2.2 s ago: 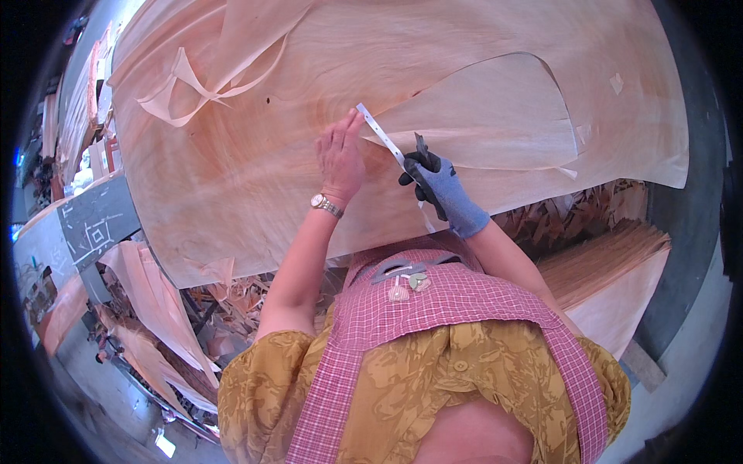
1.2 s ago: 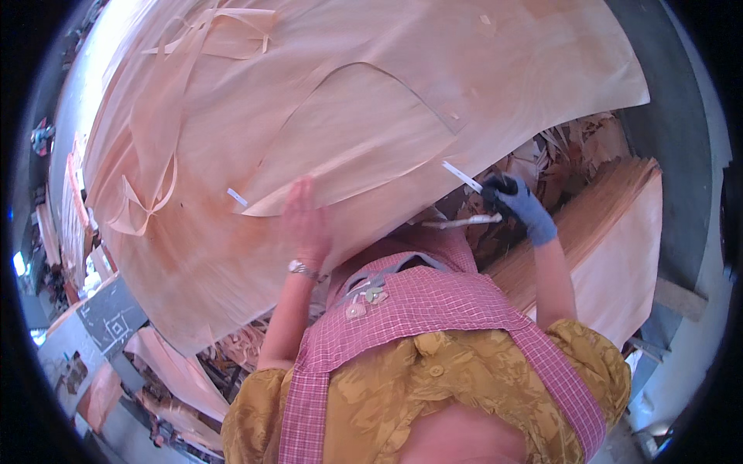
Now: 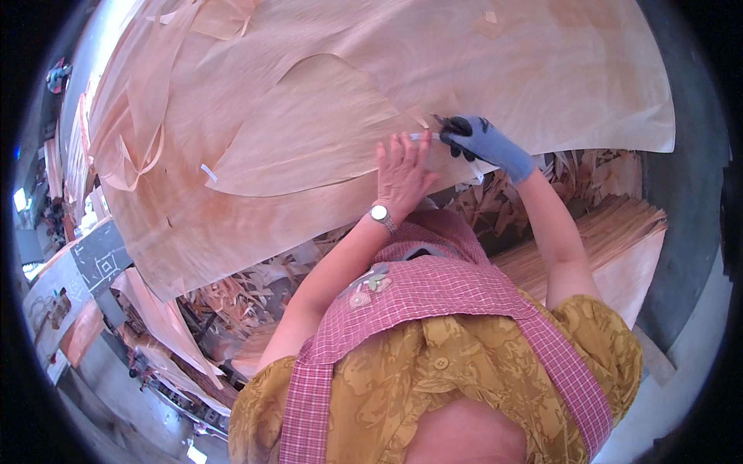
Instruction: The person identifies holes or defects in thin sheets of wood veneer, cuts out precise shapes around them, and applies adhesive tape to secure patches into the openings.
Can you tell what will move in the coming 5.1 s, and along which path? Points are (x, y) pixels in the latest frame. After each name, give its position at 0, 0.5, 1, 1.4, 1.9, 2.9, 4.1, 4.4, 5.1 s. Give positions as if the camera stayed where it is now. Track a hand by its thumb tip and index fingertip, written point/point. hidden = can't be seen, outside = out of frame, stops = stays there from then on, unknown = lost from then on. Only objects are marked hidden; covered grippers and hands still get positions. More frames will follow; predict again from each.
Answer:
utility knife: (448, 125) (433, 206) (373, 181) (421, 181) (365, 14) (349, 54) (411, 87) (401, 90) (322, 84)
white tape strip: (437, 137) (409, 207) (351, 185) (408, 192) (455, 25) (336, 70) (390, 77) (405, 61) (295, 111)
left hand: (434, 174)/(425, 131) (385, 232)/(370, 197) (359, 219)/(341, 190) (356, 208)/(346, 182) (341, 102)/(310, 75) (322, 79)/(320, 56) (366, 96)/(378, 71) (367, 96)/(378, 70) (288, 123)/(252, 96)
right hand: (443, 136)/(446, 140) (426, 214)/(424, 203) (362, 190)/(363, 193) (410, 195)/(414, 190) (352, 28)/(357, 29) (338, 68)/(346, 72) (414, 90)/(412, 76) (401, 101)/(410, 100) (310, 103)/(309, 110)

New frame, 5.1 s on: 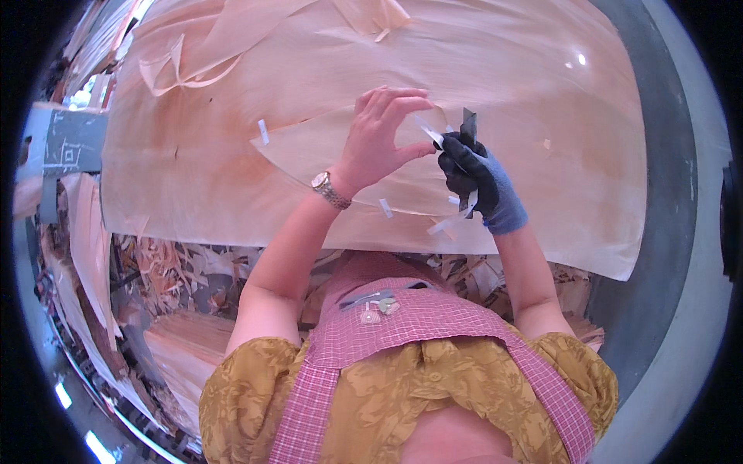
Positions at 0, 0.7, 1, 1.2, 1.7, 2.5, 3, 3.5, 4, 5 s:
utility knife: (469, 133) (418, 179) (409, 219) (379, 225) (363, 227) (367, 224) (363, 226) (363, 227) (366, 225) (329, 235)
white tape strip: (433, 136) (385, 186) (362, 209) (343, 213) (335, 215) (336, 209) (334, 208) (333, 209) (337, 210) (287, 254)
left hand: (430, 142)/(429, 104) (361, 178)/(356, 173) (331, 196)/(326, 192) (318, 187)/(316, 181) (316, 174)/(310, 165) (326, 224)/(324, 194) (327, 215)/(317, 200) (327, 208)/(319, 196) (325, 214)/(329, 196) (284, 123)/(285, 113)
right hand: (454, 140)/(442, 142) (405, 181)/(394, 182) (393, 227)/(395, 222) (364, 236)/(364, 241) (346, 233)/(343, 241) (351, 232)/(351, 238) (350, 235)/(349, 241) (348, 235)/(347, 242) (352, 234)/(351, 239) (315, 262)/(316, 258)

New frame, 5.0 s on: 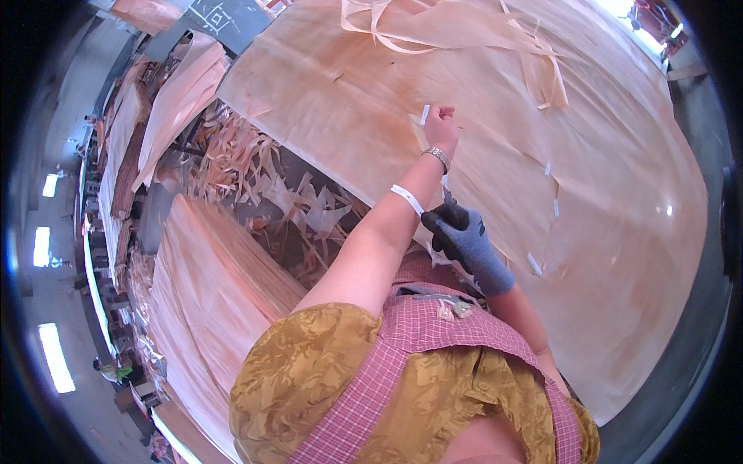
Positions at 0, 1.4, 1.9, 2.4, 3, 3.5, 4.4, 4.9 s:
utility knife: (452, 206) (317, 105) (329, 106) (354, 88) (361, 75) (377, 56) (366, 83) (371, 90)
white tape strip: (410, 200) (297, 122) (312, 117) (332, 92) (346, 80) (353, 55) (345, 66) (351, 73)
left hand: (446, 118)/(450, 111) (295, 129)/(291, 129) (330, 138)/(313, 114) (330, 126)/(319, 101) (347, 99)/(350, 82) (348, 97)/(354, 83) (354, 54)/(355, 62) (361, 63)/(354, 58)
right hand: (429, 218)/(426, 219) (311, 118)/(325, 117) (324, 116)/(338, 114) (344, 93)/(348, 98) (351, 82)/(355, 87) (365, 61)/(369, 67) (354, 83)/(355, 89) (358, 92)/(359, 94)

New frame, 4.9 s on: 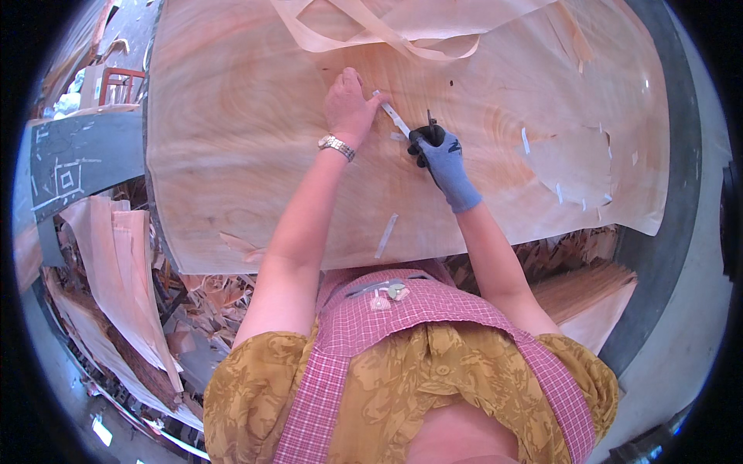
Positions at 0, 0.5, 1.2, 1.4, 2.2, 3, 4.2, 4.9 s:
utility knife: (432, 126) (429, 127) (427, 127) (426, 131) (569, 178) (605, 204) (609, 162) (519, 186)
white tape strip: (396, 119) (397, 121) (398, 121) (398, 124) (408, 143) stops
large veneer sheet: (488, 102) (488, 102) (488, 102) (488, 102) (489, 106) (537, 114) (532, 109) (494, 142)
left hand: (382, 92)/(364, 89) (400, 124)/(386, 112) (393, 129)/(398, 112) (390, 134)/(395, 112) (323, 177)/(292, 159) (302, 199)/(271, 190) (418, 165)/(400, 134) (259, 249)/(266, 248)
right hand: (415, 137)/(413, 138) (413, 136)/(413, 138) (410, 136)/(418, 138) (421, 143)/(439, 139) (569, 178)/(580, 170) (605, 206)/(612, 198) (611, 163)/(615, 154) (524, 181)/(522, 160)

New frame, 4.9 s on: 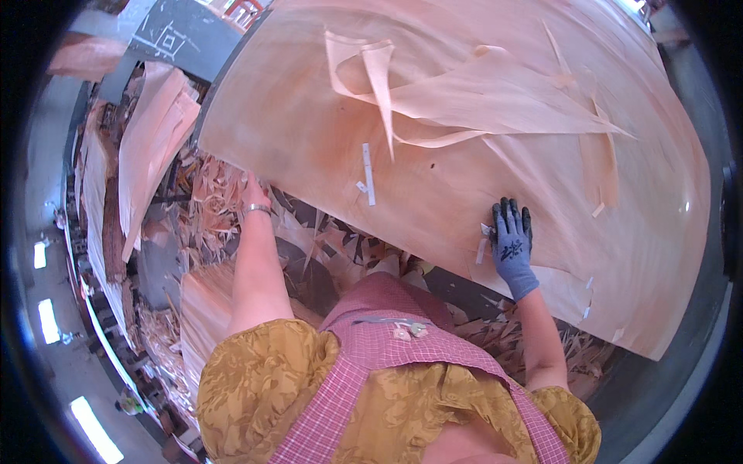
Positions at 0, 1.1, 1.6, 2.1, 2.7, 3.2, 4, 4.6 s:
utility knife: (491, 233) (452, 231) (433, 257) (497, 237) (621, 218) (650, 262) (610, 292) (663, 234)
large veneer sheet: (476, 168) (441, 142) (421, 217) hidden hidden hidden hidden hidden
wide pointed veneer offcut: (493, 102) (493, 102) (493, 102) (493, 102) (486, 148) (565, 209) (627, 249) (662, 237)
angular veneer offcut: (599, 162) (599, 162) (599, 162) (599, 162) (593, 216) (630, 223) (623, 257) hidden
left hand: (248, 165)/(256, 175) (244, 181)/(246, 181) (226, 250)/(233, 250) (242, 197)/(227, 191) (402, 177)/(396, 164) (577, 224)/(589, 195) (552, 233)/(561, 217) (616, 210)/(615, 182)
right hand: (499, 231)/(504, 206) (452, 230)/(462, 204) (436, 262)/(447, 237) (496, 243)/(510, 224) (613, 226)/(614, 216) (650, 260)/(656, 257) (613, 291)/(618, 279) (658, 241)/(658, 243)

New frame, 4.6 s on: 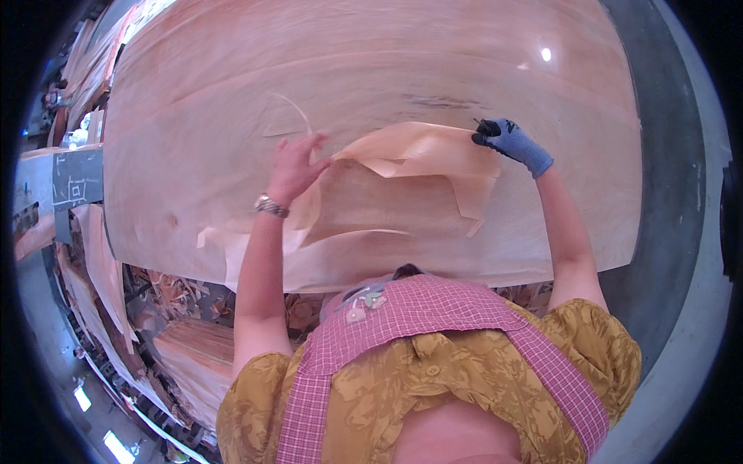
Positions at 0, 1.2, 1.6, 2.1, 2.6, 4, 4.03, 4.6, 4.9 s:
utility knife: (484, 126) (396, 111) (406, 119) (519, 118) (421, 101) (435, 190) (431, 192) (478, 117) (490, 108)
wide pointed veneer offcut: (401, 157) (407, 106) (418, 98) (418, 98) (418, 98) (427, 164) (424, 165) (464, 262) (464, 262)
small leaf-shaped veneer patch: hidden hidden hidden hidden hidden (458, 112) (458, 112) (458, 112) (464, 87)
left hand: (324, 164)/(311, 134) (359, 92)/(355, 91) (390, 107)/(382, 98) (414, 115)/(384, 97) (412, 116)/(383, 96) (410, 112)/(405, 80) (409, 111)/(404, 80) (430, 177)/(428, 157) (422, 137)/(420, 124)
right hand: (474, 141)/(485, 142) (407, 122)/(410, 115) (424, 129)/(420, 121) (515, 118)/(515, 114) (437, 101)/(428, 96) (456, 188)/(451, 180) (452, 190)/(447, 183) (480, 133)/(486, 124) (482, 117)/(484, 115)

